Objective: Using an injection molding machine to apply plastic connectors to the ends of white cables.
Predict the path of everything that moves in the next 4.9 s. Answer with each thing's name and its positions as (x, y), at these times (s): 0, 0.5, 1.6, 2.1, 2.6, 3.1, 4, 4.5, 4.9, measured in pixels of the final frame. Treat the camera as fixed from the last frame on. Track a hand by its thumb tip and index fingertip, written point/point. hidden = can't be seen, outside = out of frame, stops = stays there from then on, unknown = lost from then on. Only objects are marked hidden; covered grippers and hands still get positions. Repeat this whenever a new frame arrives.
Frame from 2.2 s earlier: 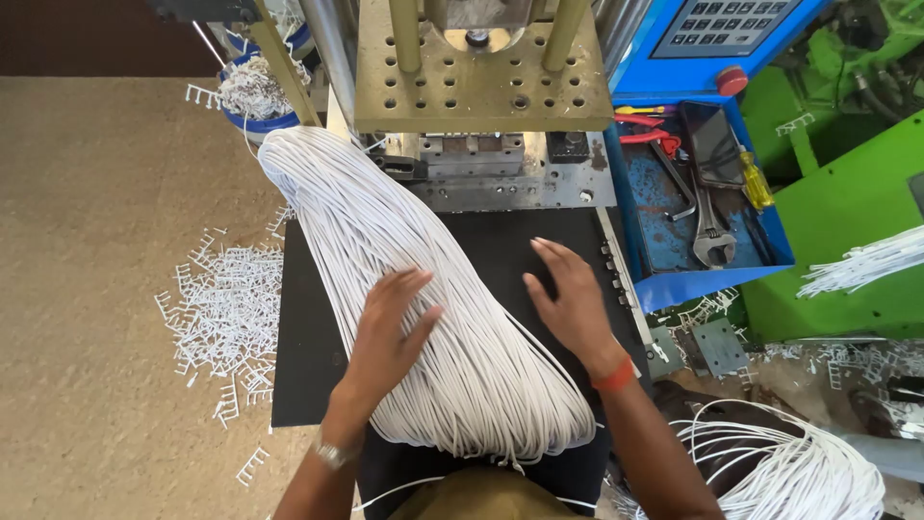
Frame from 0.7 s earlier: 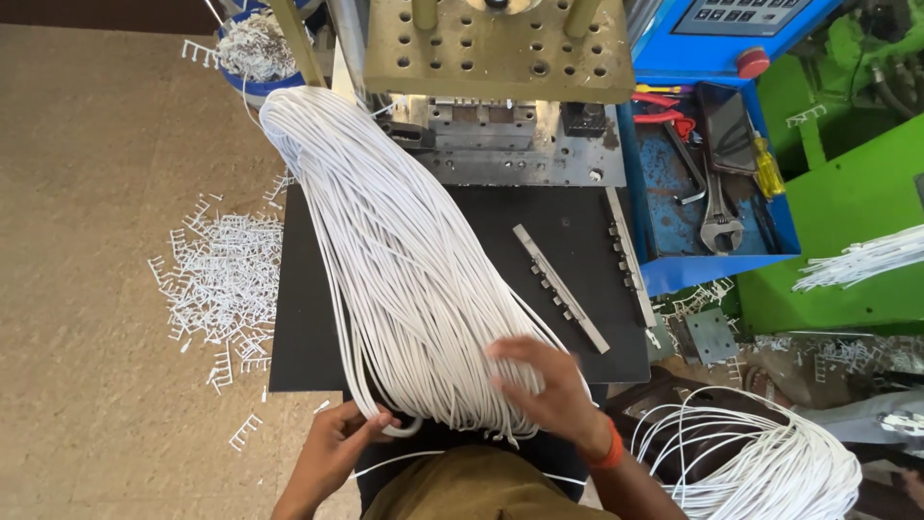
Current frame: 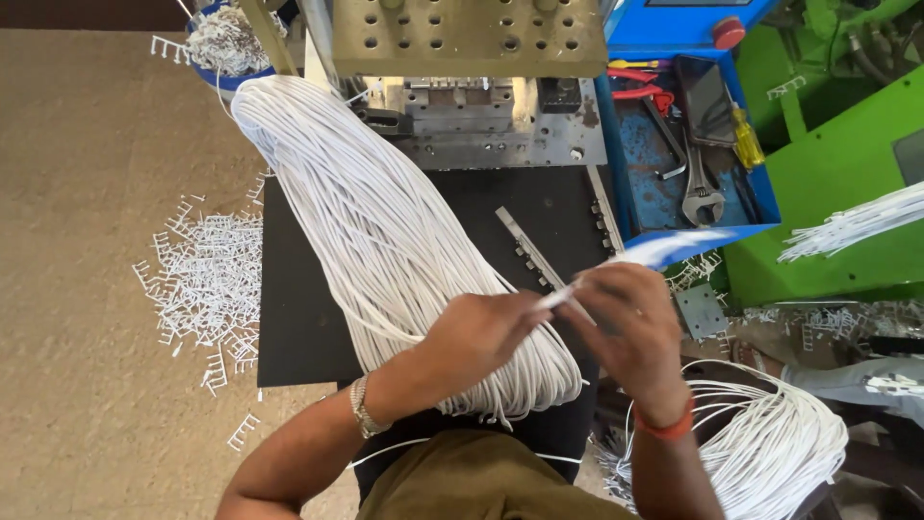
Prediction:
notched metal jig bar: (543, 266) (521, 225) (542, 229) (543, 219) (541, 218) (541, 223) (535, 216) (531, 211) (536, 216)
small bunch of white cables: (546, 305) (498, 285) (558, 318) (559, 309) (558, 308) (556, 317) stops
left hand: (543, 323)/(538, 309) (498, 301)/(503, 297) (505, 188)/(509, 184) (504, 187)/(500, 191) (506, 183)/(505, 188) (525, 198)/(515, 194) (521, 195)/(515, 198) (576, 219)/(573, 201) (525, 196)/(528, 197)
right hand: (564, 305)/(576, 285) (557, 250)/(555, 242) (582, 268)/(562, 273) (583, 256)/(563, 260) (580, 257)/(560, 259) (584, 257)/(562, 259) (585, 252)/(553, 248) stops

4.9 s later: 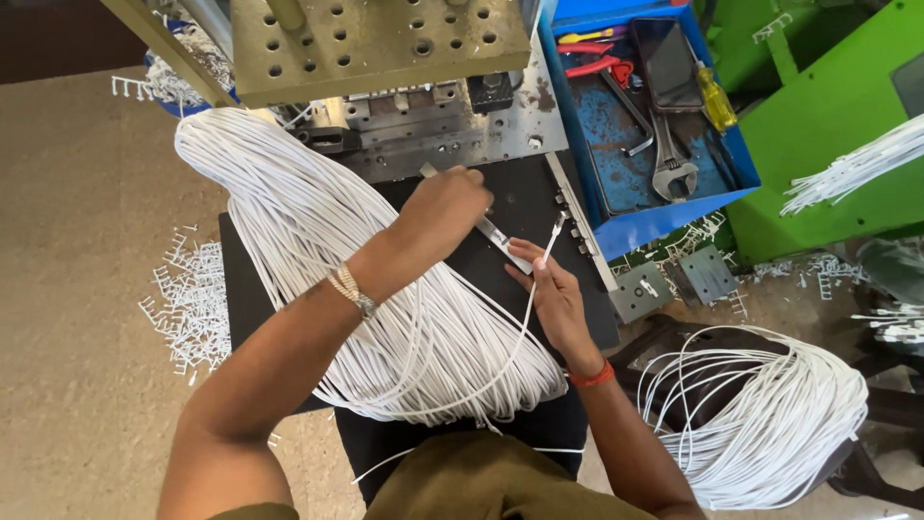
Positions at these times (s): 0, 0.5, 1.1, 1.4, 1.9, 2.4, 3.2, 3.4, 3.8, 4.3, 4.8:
notched metal jig bar: (487, 228) (477, 222) (476, 220) (476, 220) (476, 220) (476, 220) (476, 220) (476, 220) (469, 205) (435, 95) hidden
small bunch of white cables: (521, 329) (518, 336) (423, 294) (431, 295) (435, 291) (429, 300) (426, 301) (425, 303) (420, 287) (407, 216) (443, 193)
left hand: (472, 208)/(476, 209) (509, 229)/(504, 221) (438, 209)/(422, 222) (457, 228)/(460, 238) (462, 219)/(464, 248) (460, 224)/(466, 244) (456, 223)/(463, 241) (453, 225)/(459, 242) (430, 285)/(447, 278) (424, 244)/(429, 277) (454, 166)/(454, 201)
right hand: (542, 259)/(512, 251) (541, 260)/(515, 241) (631, 385)/(625, 365) (689, 146)/(696, 136) outside unknown

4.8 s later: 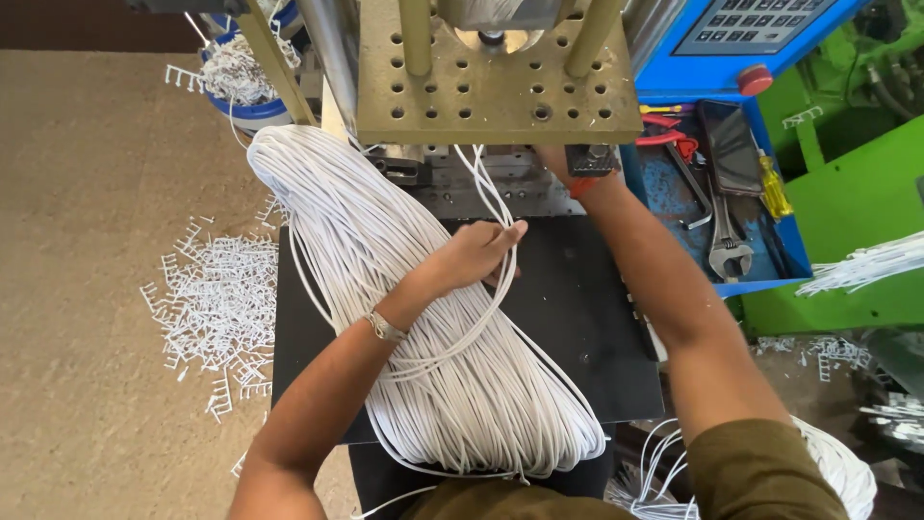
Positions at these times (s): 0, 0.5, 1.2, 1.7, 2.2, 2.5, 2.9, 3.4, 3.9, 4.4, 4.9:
small bunch of white cables: (508, 248) (486, 257) stops
left hand: (515, 219)/(509, 251) (451, 157)/(446, 154) (459, 151)/(458, 139) (465, 120)/(460, 121) (445, 102)/(443, 98) (443, 199)/(452, 178) (400, 246)/(413, 226) (450, 103)/(446, 96) (456, 103)/(452, 95) (448, 99)/(443, 90) (464, 94)/(464, 82)
right hand: (522, 118)/(527, 83) (493, 134)/(503, 113) (477, 120)/(479, 98) (539, 271)/(541, 241) (563, 351)/(565, 330) (582, 356)/(581, 336) (590, 363)/(594, 347) (598, 366)/(601, 355) (493, 343)/(485, 301) (466, 334)/(449, 290) (467, 330)/(451, 291)

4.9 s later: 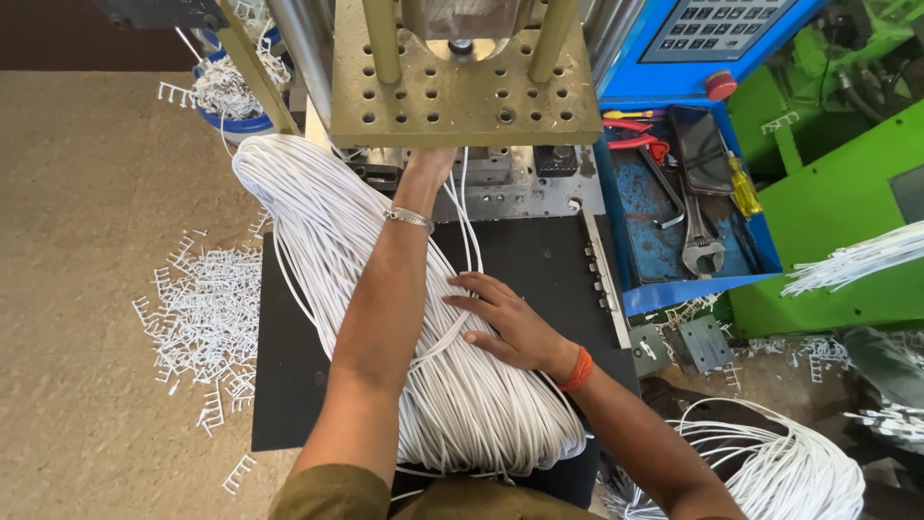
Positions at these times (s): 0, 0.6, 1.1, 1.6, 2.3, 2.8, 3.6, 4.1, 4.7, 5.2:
notched metal jig bar: (605, 280) (605, 280) (605, 280) (605, 280) (605, 280) (605, 280) (595, 302) stops
small bunch of white cables: hidden hidden hidden hidden hidden hidden hidden hidden (378, 438) (428, 456)
left hand: (458, 110)/(458, 99) (446, 106)/(446, 98) (454, 113)/(450, 105) (399, 246)/(404, 228) (364, 413)/(362, 396) (380, 439)/(380, 417) (386, 442)/(373, 461) (387, 441)/(385, 447) (385, 446)/(384, 445) (408, 451)/(428, 451)
right hand: (461, 339)/(446, 301) (465, 336)/(448, 301) (466, 335)/(449, 301) (470, 336)/(457, 302) (601, 401)/(582, 348) (596, 397)/(596, 352) (609, 348)/(616, 328) (496, 418)/(490, 397) (426, 505)/(390, 468) (475, 512)/(476, 501)

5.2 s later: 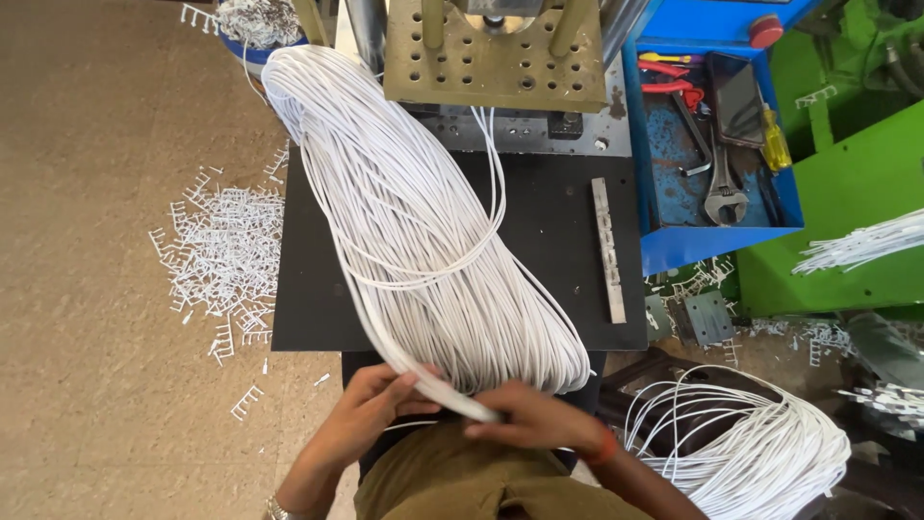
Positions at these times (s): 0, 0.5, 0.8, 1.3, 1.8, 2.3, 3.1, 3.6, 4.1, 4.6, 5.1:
notched metal jig bar: (608, 250) (608, 250) (611, 230) (623, 238) (618, 230) (592, 205) (581, 190) (590, 208) (584, 199) (592, 209) (585, 222)
small bunch of white cables: (433, 387) (555, 302) (576, 344) (577, 326) (583, 342) (574, 323) (570, 313) (574, 328) (575, 327) (487, 283) (506, 267)
left hand: (415, 379)/(433, 382) (556, 323)/(538, 322) (528, 379)/(504, 378) (621, 209)/(636, 204) (584, 160)/(596, 149) (564, 160)/(561, 163) (637, 247)/(641, 235) (580, 184)/(580, 185) (631, 223)/(632, 215) (584, 196)/(584, 196) (593, 206)/(580, 189)
right hand: (475, 440)/(476, 432) (624, 304)/(622, 301) (634, 278)/(602, 269) (624, 282)/(602, 279) (644, 290)/(635, 277) (630, 250)/(605, 255) (638, 254)/(614, 240) (640, 255)/(609, 243) (629, 257)/(608, 234) (643, 256)/(601, 249) (598, 259)/(594, 244)

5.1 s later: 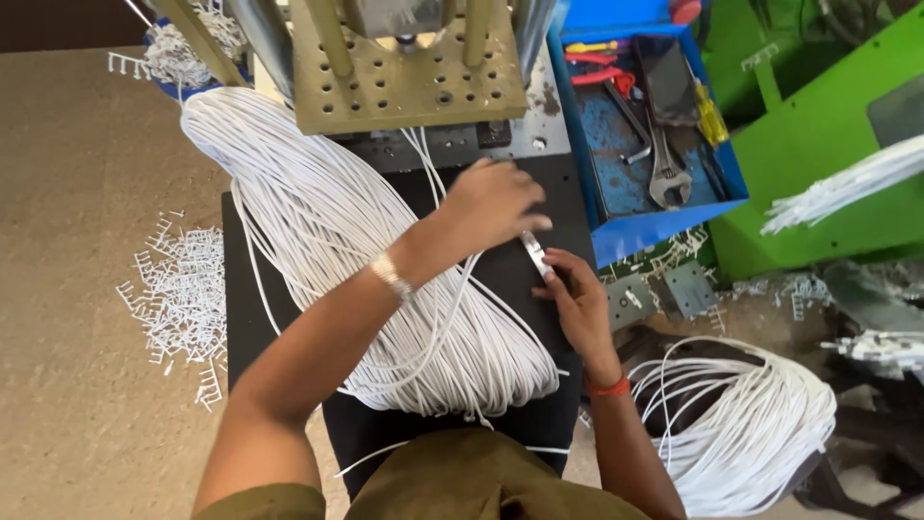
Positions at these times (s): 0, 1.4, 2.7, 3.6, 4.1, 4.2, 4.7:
notched metal jig bar: (528, 240) (498, 244) stops
small bunch of white cables: (437, 192) (433, 201) (428, 204) (428, 203) (423, 203) (422, 200) (416, 194)
left hand: (534, 224)/(520, 208) (432, 149)/(438, 147) (439, 162)/(441, 143) (428, 158)/(438, 155) (427, 147)/(441, 155) (434, 148)/(444, 158) (444, 155)/(457, 156)
right hand: (551, 273)/(547, 257) (480, 180)/(464, 170) (486, 174)/(472, 167) (484, 182)/(472, 178) (497, 152)/(491, 141) (498, 139)/(493, 122) (454, 57)/(446, 20)

